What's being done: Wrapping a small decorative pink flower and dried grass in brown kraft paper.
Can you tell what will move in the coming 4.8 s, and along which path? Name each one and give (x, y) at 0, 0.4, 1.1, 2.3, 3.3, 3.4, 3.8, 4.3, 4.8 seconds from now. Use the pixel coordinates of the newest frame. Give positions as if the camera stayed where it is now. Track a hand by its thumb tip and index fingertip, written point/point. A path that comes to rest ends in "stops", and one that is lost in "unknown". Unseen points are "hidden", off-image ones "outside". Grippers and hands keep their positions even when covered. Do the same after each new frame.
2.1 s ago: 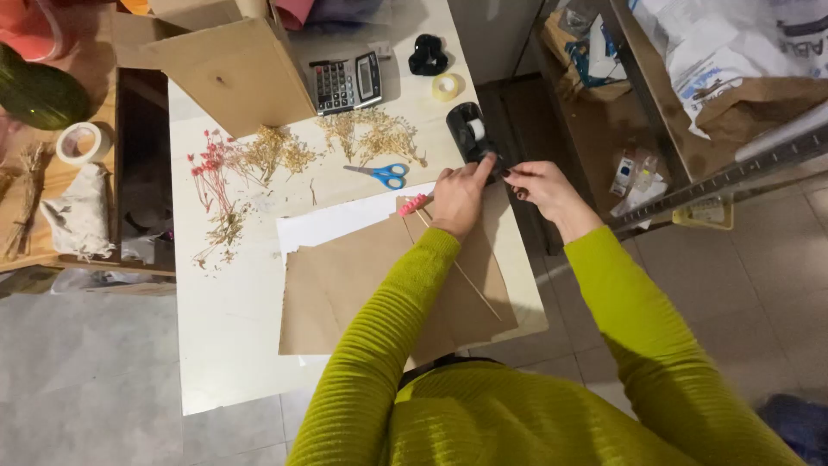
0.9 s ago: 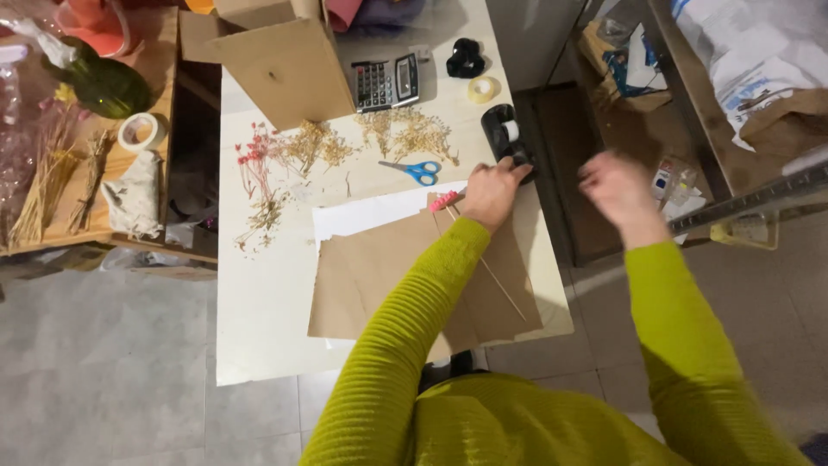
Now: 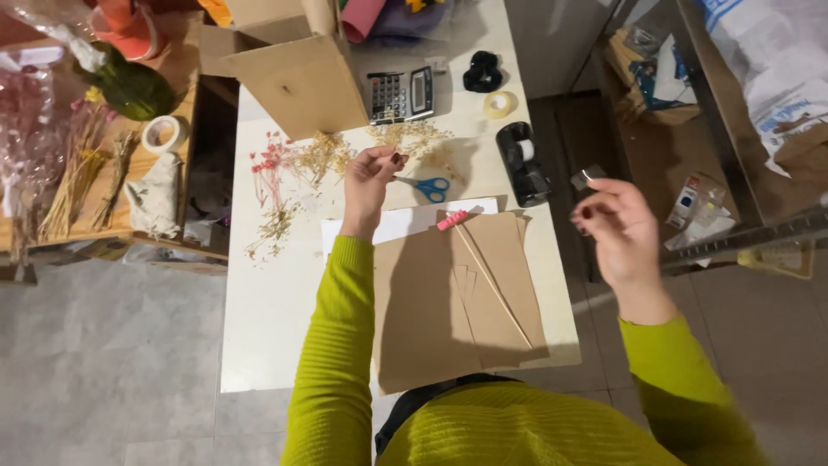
small beige dried sprig: (406, 150) (360, 193) (324, 262) (311, 278) stops
fluffy beige dried flower cluster: hidden hidden hidden (356, 135) (319, 169) (313, 176) (310, 174) hidden hidden
piece of clear tape: (589, 177) (413, 181) (381, 240) hidden hidden hidden hidden hidden hidden
left hand: (393, 159)/(393, 152) (379, 212)/(373, 192) (277, 274)/(275, 264) (344, 312)/(341, 278) (292, 258)/(284, 230) (289, 243)/(287, 222) (330, 188)/(307, 150) (331, 178)/(317, 138) (341, 177)/(332, 140)
right hand: (588, 214)/(596, 185) (395, 223)/(412, 183) (370, 275)/(378, 245) (369, 152)/(374, 120) (345, 169)/(323, 135) (339, 172)/(308, 144) (327, 153)/(297, 131) (382, 138)/(356, 107) (380, 141)/(356, 110)

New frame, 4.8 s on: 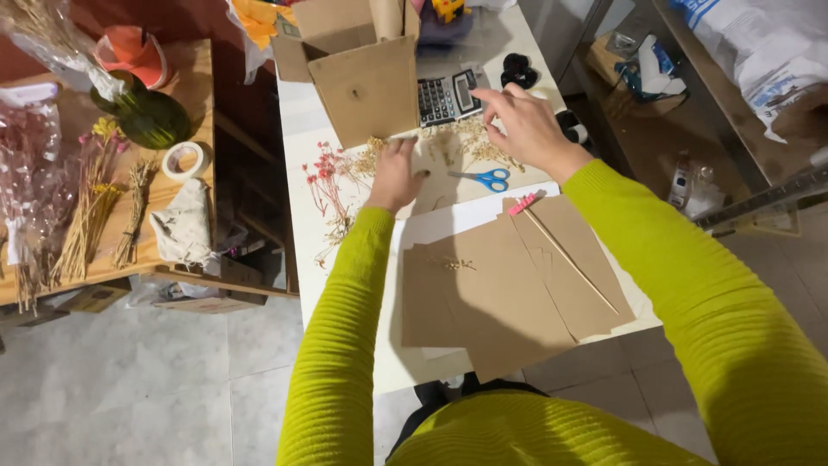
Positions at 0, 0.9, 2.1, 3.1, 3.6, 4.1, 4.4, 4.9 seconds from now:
thin beige dried sprig: (373, 155) (448, 211) (450, 240) (453, 243) stops
piece of clear tape: hidden (472, 192) hidden (465, 220) (465, 247) stops
left hand: (422, 172)/(414, 136) (434, 217)/(442, 200) (441, 275)/(445, 249) (445, 260)/(446, 251) (436, 258)/(446, 247) (438, 258)/(447, 249) stops
right hand: (490, 125)/(473, 95) (480, 224)/(475, 193) (466, 262)/(472, 226) (461, 256)/(468, 217) (469, 253)/(468, 253) (461, 257)/(466, 249) (460, 257)/(469, 247) (460, 256)/(487, 249)

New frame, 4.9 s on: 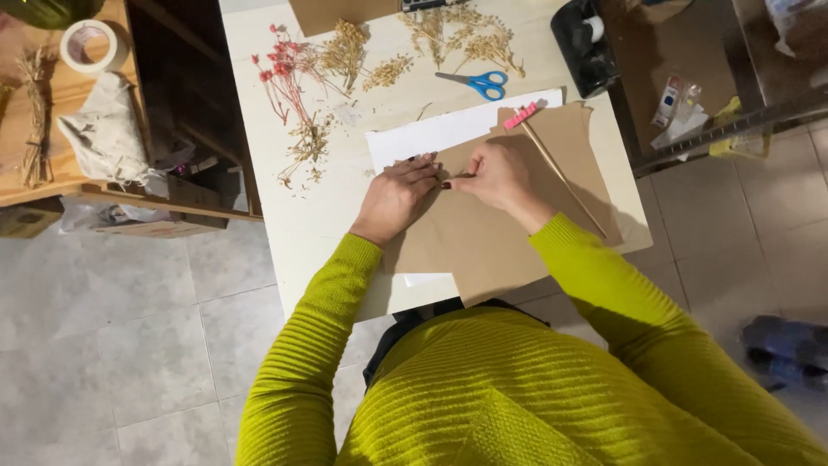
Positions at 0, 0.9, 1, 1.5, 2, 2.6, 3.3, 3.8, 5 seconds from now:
piece of clear tape: hidden hidden hidden hidden hidden (608, 55) (610, 81) (754, 72) (505, 128)
left hand: (434, 191)/(439, 180) (434, 187)/(437, 177) (433, 186)/(436, 178) (438, 186)/(441, 174) (576, 140)/(579, 121) (604, 83)/(604, 60) (607, 88)/(622, 72) (604, 86)/(617, 72) (272, 89)/(265, 95)
right hand: (450, 186)/(479, 178) (450, 166)/(471, 181) (453, 159)/(470, 178) (460, 198)/(467, 176) (624, 55)/(622, 54) (621, 69)/(629, 73) (615, 88)/(613, 89) (768, 76)/(766, 74) (503, 162)/(514, 131)

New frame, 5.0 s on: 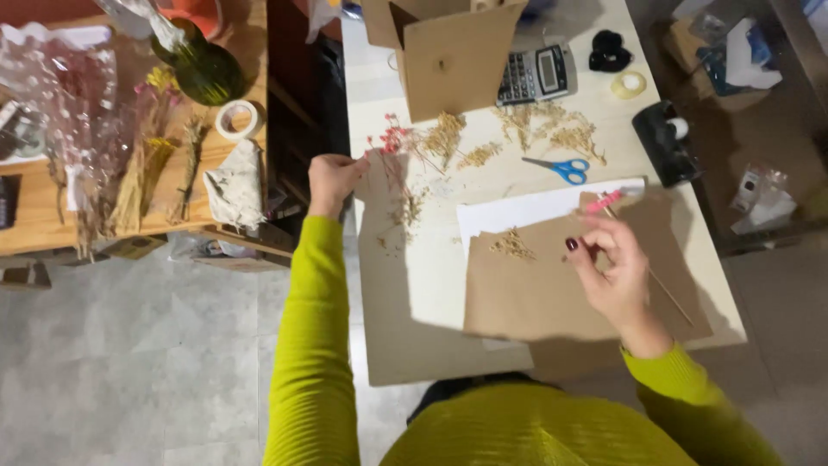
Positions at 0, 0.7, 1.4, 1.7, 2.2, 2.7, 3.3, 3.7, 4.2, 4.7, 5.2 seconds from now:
pink flower on a long stick: (602, 203) (602, 203) (602, 203) (602, 203) (602, 203) (602, 203) (602, 203) (602, 203) (602, 203) (587, 200) (578, 210)
small red dried flower sprig: (370, 146) (508, 231) (517, 240) (509, 238) (510, 237) hidden hidden hidden hidden hidden (518, 252)
piece of clear tape: (577, 216) (548, 219) (522, 229) (533, 224) (524, 253) (523, 253) (521, 254) hidden hidden hidden hidden
left hand: (366, 162)/(357, 166) (505, 245)/(509, 241) (510, 281)/(516, 259) (505, 273)/(512, 251) (511, 271)/(515, 249) (510, 276)/(523, 256) (510, 278)/(519, 260) (510, 279)/(520, 260) (510, 282)/(516, 270) (514, 280)/(514, 276) (495, 311)/(498, 297)
right hand: (573, 245)/(585, 219) (525, 262)/(545, 222) (528, 263)/(526, 230) (532, 258)/(535, 224) (536, 254)/(524, 255) (534, 256)/(525, 252) (536, 268)/(523, 257) (540, 269)/(523, 251) (534, 269)/(528, 241) (616, 248)/(618, 242) (620, 257)/(616, 252)

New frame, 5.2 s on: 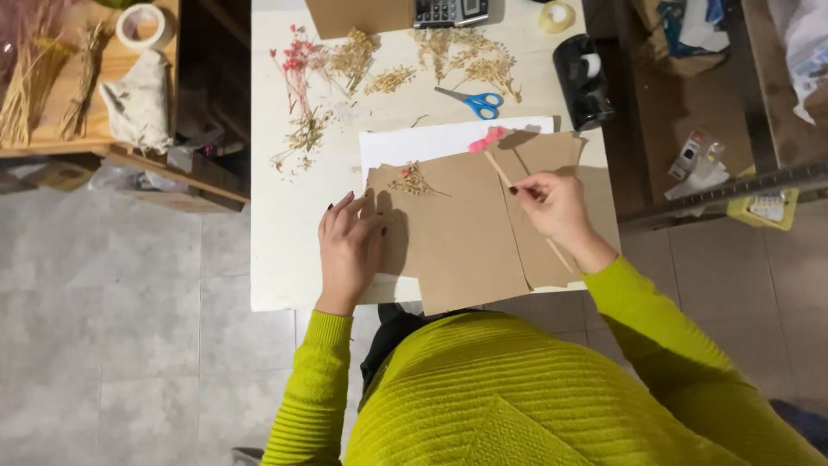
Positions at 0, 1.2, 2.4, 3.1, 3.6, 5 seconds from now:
pink flower on a long stick: (485, 141) (404, 180) stops
piece of clear tape: hidden hidden hidden hidden (608, 84) (805, 118)
left hand: (379, 233)/(381, 218) (399, 256)/(402, 236) (368, 230)/(370, 220) (599, 132)/(603, 104) (595, 119)/(599, 96) (591, 114)/(613, 84)
right hand: (519, 192)/(515, 187) (445, 218)/(444, 215) (479, 198)/(476, 190) (599, 94)/(602, 99) (620, 96)/(620, 100) (795, 137)/(808, 131)

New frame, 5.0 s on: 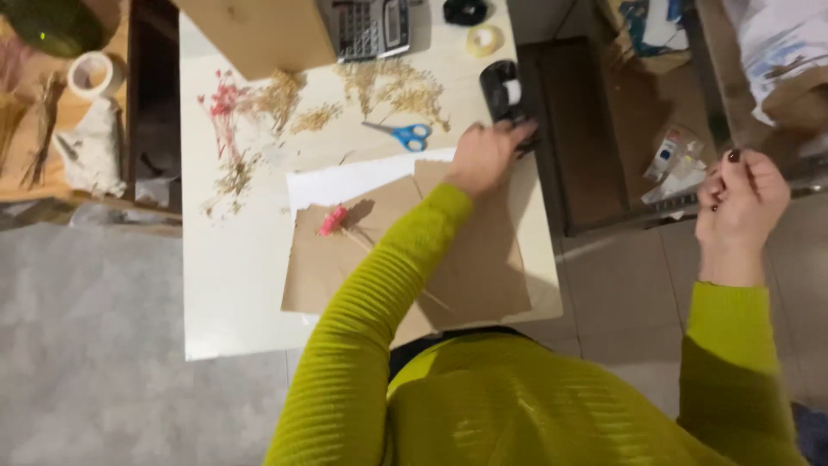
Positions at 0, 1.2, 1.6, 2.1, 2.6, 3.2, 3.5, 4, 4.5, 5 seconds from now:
pink flower on a long stick: (334, 220) (334, 220) (334, 220) (334, 220) (334, 220) (334, 220) (334, 220) (332, 210) (345, 198) (377, 167)
brown kraft paper sheet: (369, 239) (369, 239) (369, 239) (369, 239) (369, 239) (369, 239) (369, 239) (371, 255) (376, 255) (403, 216)
piece of clear tape: (727, 142) (396, 270) (399, 272) (392, 264) (390, 262) hidden hidden hidden hidden hidden
left hand: (513, 144)/(532, 114) (369, 318)/(362, 262) (370, 322)/(361, 264) (369, 323)/(375, 276) (367, 322)/(375, 280) (330, 348)/(354, 294) (331, 337)/(332, 300) (318, 278)/(353, 272) (328, 227)/(353, 217) (326, 184)/(373, 175)
right hand: (719, 161)/(730, 156) (402, 268)/(401, 267) (406, 269)/(406, 266) (400, 267)/(407, 263) (398, 262)/(421, 269) (410, 273)/(423, 268) (385, 337)/(389, 319) (412, 304)/(415, 300) (382, 353)/(384, 337) (378, 237)/(376, 228)

